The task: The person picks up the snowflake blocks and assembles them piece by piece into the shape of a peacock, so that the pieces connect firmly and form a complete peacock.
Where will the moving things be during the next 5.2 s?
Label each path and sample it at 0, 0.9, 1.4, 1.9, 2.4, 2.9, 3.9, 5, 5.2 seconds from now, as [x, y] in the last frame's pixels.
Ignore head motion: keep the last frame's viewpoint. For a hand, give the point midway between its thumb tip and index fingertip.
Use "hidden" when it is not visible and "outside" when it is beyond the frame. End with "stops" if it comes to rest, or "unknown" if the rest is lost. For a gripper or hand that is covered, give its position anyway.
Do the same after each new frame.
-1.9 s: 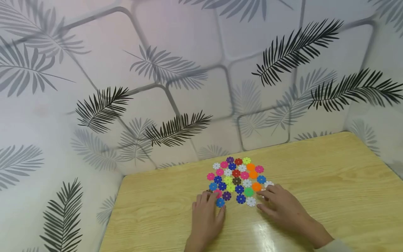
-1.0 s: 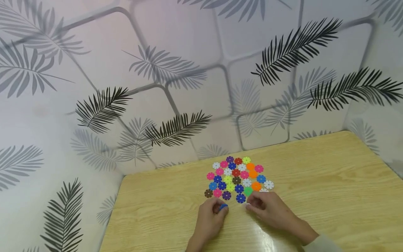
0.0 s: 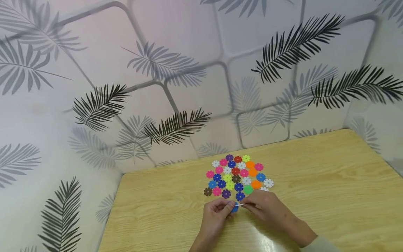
white snowflake block: [240, 204] [238, 197] [237, 197] [240, 203] [238, 198] [233, 195] [231, 196] [228, 196] [227, 194]
white snowflake block: [264, 189] [259, 196] [246, 199] [245, 209] [242, 202] [239, 198] [238, 197] [232, 194] [232, 193]
white snowflake block: [269, 183] [269, 183] [269, 183] [269, 183] [270, 181] [256, 198] [241, 202] [238, 196] [238, 196]
right hand: [241, 198] [253, 192] [244, 196] [242, 202] [263, 178] [253, 194] [240, 200] [241, 186] [246, 187]

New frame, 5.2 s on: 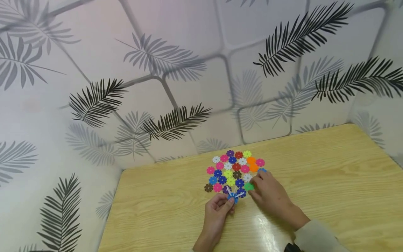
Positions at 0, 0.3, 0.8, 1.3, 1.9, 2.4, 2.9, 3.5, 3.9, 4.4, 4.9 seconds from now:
green snowflake block: [249, 186] [249, 189] [250, 198] [256, 207] [242, 201] stops
orange snowflake block: [257, 181] [257, 181] [257, 181] [257, 181] [257, 181] [257, 181] [257, 181] [259, 184] [258, 186] [250, 204] [243, 205]
right hand: [247, 183] [248, 187] [248, 194] [251, 201] [241, 197] [243, 199] [246, 188] [254, 180] [253, 182] [246, 202] [240, 203]

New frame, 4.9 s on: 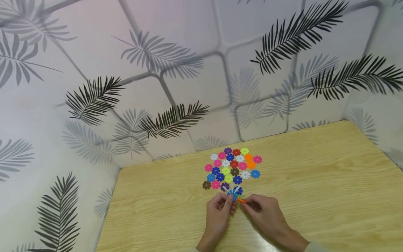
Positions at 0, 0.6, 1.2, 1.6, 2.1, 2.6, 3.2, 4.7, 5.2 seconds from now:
light blue snowflake block: [255, 174] [255, 174] [255, 174] [260, 175] [268, 185] [251, 191] [250, 189] [246, 187] [243, 182]
right hand: [238, 199] [238, 202] [251, 175] [253, 174] [262, 183] [250, 186] [249, 184] [245, 185] [245, 174]

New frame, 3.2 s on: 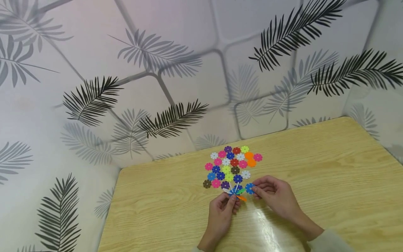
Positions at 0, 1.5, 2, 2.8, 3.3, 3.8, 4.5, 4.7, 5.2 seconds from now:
light blue snowflake block: [234, 194] [233, 193] [232, 191] [229, 189] [230, 192] [222, 189] [230, 191] stops
white snowflake block: [236, 188] [232, 186] [232, 184] [229, 184] [230, 185] [232, 186] [235, 187] stops
green snowflake block: [241, 191] [239, 193] [237, 188] [234, 186] [235, 189] [229, 188] [237, 194] stops
orange snowflake block: [242, 198] [241, 198] [239, 194] [236, 192] [239, 195] [228, 194] [236, 199] stops
light blue snowflake block: [250, 188] [245, 189] [242, 183] [239, 181] [240, 184] [236, 187] [245, 193] [245, 194] [247, 196]
white snowflake block: [246, 174] [246, 174] [246, 174] [247, 192] [246, 192] [234, 199] [242, 205] stops
dark blue snowflake block: [238, 188] [238, 188] [238, 188] [238, 188] [239, 189] [241, 189] [244, 180] [243, 181] [243, 184]
left hand: [236, 192] [236, 190] [233, 190] [231, 189] [232, 188] [223, 184] [230, 189] stops
right hand: [250, 182] [246, 184] [245, 173] [245, 190] [242, 192] [238, 187] [244, 174] [241, 176] [242, 178]

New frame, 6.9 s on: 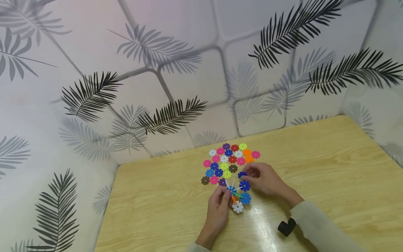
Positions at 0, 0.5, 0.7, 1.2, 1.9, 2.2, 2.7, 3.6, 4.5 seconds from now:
white snowflake block: [227, 183] [229, 184] [229, 184] [228, 184] [228, 185] [229, 185] [231, 184] [236, 187] [235, 187]
white snowflake block: [234, 183] [235, 184] [235, 185] [234, 184] [235, 185] [235, 186] [238, 186] [240, 191] [240, 191]
white snowflake block: [239, 188] [239, 190] [240, 191] [239, 190] [239, 191] [240, 191] [241, 192] [243, 196] [243, 196]
dark blue snowflake block: [244, 185] [245, 188] [246, 189] [245, 188] [246, 189] [246, 190] [247, 191] [251, 196] [250, 196]
dark blue snowflake block: [242, 174] [240, 178] [239, 179] [236, 178] [238, 180] [239, 180] [240, 180] [246, 186] [245, 188]
pink snowflake block: [241, 161] [241, 161] [241, 161] [241, 161] [241, 162] [244, 168] [243, 168] [236, 179] [235, 181]
right hand: [241, 173] [239, 172] [238, 173] [235, 172] [239, 163] [241, 168] [241, 164] [233, 172] [232, 175]

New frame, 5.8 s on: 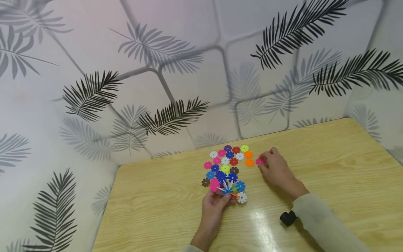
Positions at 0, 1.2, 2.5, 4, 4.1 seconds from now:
light blue snowflake block: [241, 186] [234, 181] stops
white snowflake block: [242, 198] [238, 191] [239, 189] stops
dark blue snowflake block: [232, 178] [223, 175] stops
pink snowflake block: [260, 162] [248, 191] stops
orange snowflake block: [250, 163] [250, 163] [250, 163] [244, 183] [244, 183]
right hand: [256, 160] [248, 188] [247, 183] [243, 175] [242, 175]

